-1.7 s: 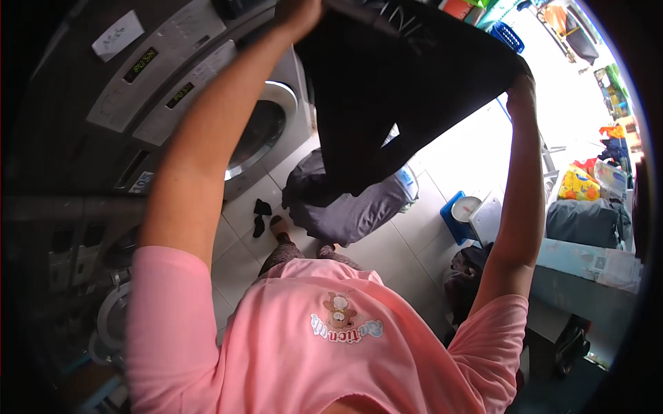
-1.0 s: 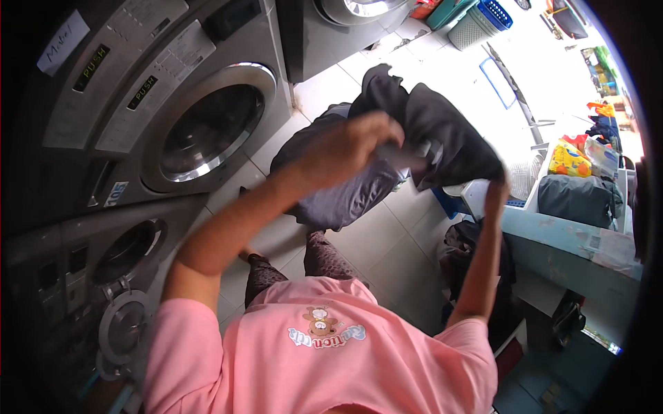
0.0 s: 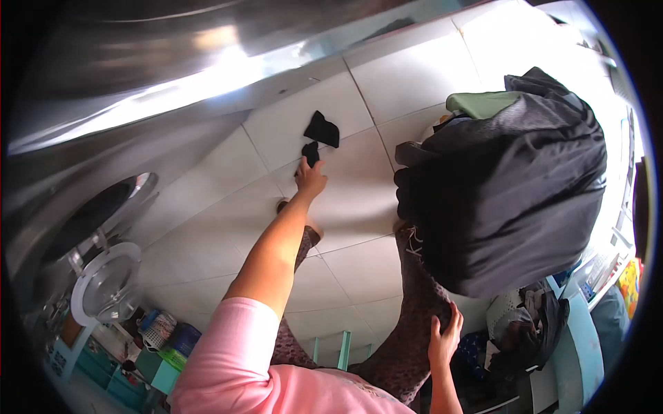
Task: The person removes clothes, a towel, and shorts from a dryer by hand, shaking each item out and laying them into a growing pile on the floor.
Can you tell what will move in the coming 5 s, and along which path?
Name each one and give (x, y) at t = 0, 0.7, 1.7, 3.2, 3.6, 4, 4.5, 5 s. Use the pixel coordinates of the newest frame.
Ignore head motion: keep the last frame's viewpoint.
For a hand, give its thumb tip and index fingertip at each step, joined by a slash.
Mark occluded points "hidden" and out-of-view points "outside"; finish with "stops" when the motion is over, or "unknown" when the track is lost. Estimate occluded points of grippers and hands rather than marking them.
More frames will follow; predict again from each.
left hand: (323, 179)/(322, 163) (367, 338)/(380, 312) outside unknown
right hand: (437, 319)/(455, 303) (446, 332)/(457, 319) unknown

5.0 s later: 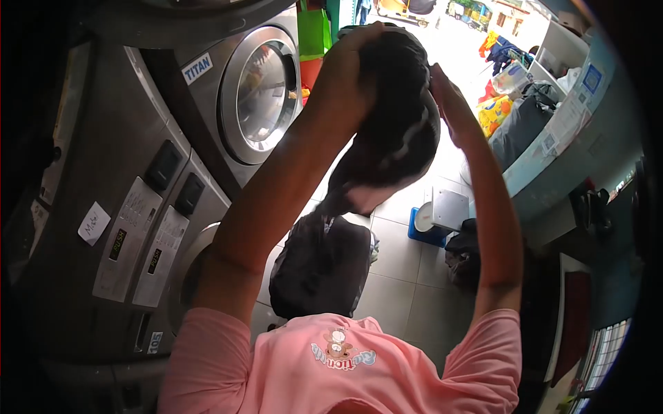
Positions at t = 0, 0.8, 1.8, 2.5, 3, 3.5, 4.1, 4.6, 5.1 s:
black trousers with pale pockets: (388, 119) (307, 195) (378, 148) (355, 129) (368, 134) (379, 139) (300, 271) stops
left hand: (378, 40)/(386, 42) (275, 122)/(233, 85) (314, 39)/(323, 30) (395, 33)/outside unknown
right hand: (437, 68)/(418, 67) (346, 147)/(364, 115) (501, 80)/(494, 73) (444, 36)/outside unknown

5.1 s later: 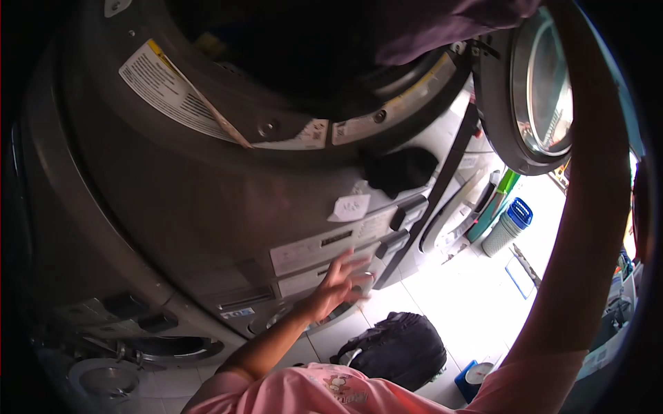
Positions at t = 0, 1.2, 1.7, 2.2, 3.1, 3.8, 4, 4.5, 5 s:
purple cloth: (451, 26) (479, 325) (438, 344) (435, 335) (402, 346) stops
black top: hidden hidden hidden hidden hidden (300, 86) (342, 79) (502, 284) (504, 281)
left hand: (353, 269)/(369, 244) (461, 312)/(464, 305) (509, 336)/(524, 328) (473, 278)/(474, 273) (321, 337)/(328, 334) (300, 346)/(301, 340) (321, 321)/(325, 312) (449, 283)/(444, 251) (448, 325)/(449, 319)

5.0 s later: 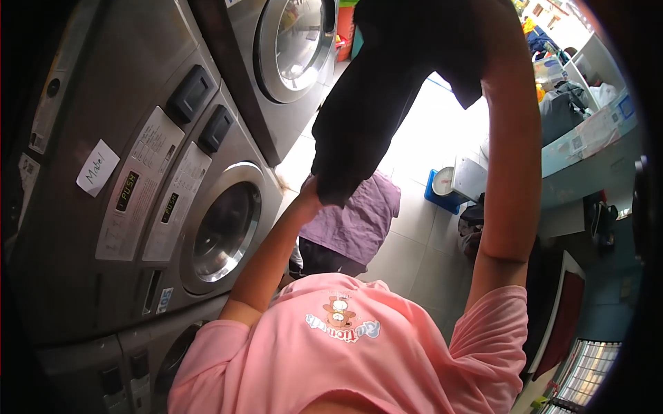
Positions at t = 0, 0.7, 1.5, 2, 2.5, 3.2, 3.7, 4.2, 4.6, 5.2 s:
black top: (388, 83) (348, 187) (332, 208) stops
long black pants: hidden hidden hidden hidden hidden hidden (326, 101) (349, 197) (332, 208) (343, 203)
left hand: (329, 174)/(333, 164) (236, 139)/(244, 134) (258, 244)/(254, 238) (238, 268)/(237, 263) (223, 247)/(224, 236) (161, 163)/(122, 102) unknown
right hand: outside (458, 168)/(453, 156) (381, 260)/(381, 249) unknown

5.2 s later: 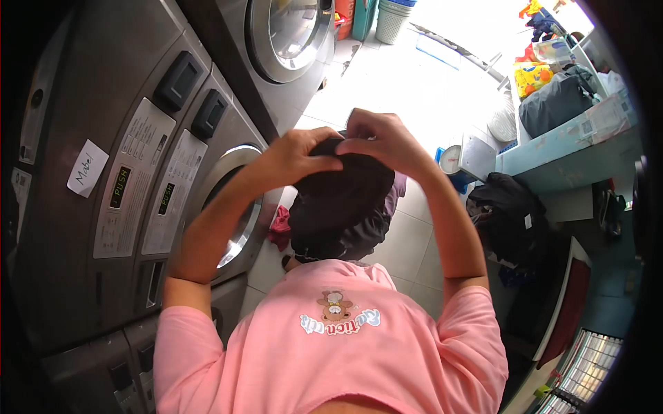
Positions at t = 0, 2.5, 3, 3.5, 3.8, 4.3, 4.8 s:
long black pants: (342, 186) hidden hidden hidden (348, 202) stops
pinkish-red towel: (280, 228) (280, 228) (280, 228) (280, 228) (280, 228) (280, 228) (290, 216)

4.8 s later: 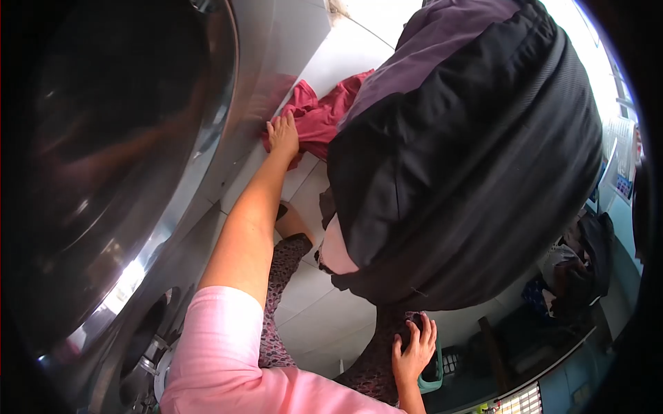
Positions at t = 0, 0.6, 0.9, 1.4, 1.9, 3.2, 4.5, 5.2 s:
pinkish-red towel: (316, 116) (234, 325) outside hidden hidden (483, 114) stops
left hand: (292, 130)/(290, 113) outside unknown
right hand: (399, 339)/(410, 324) outside unknown

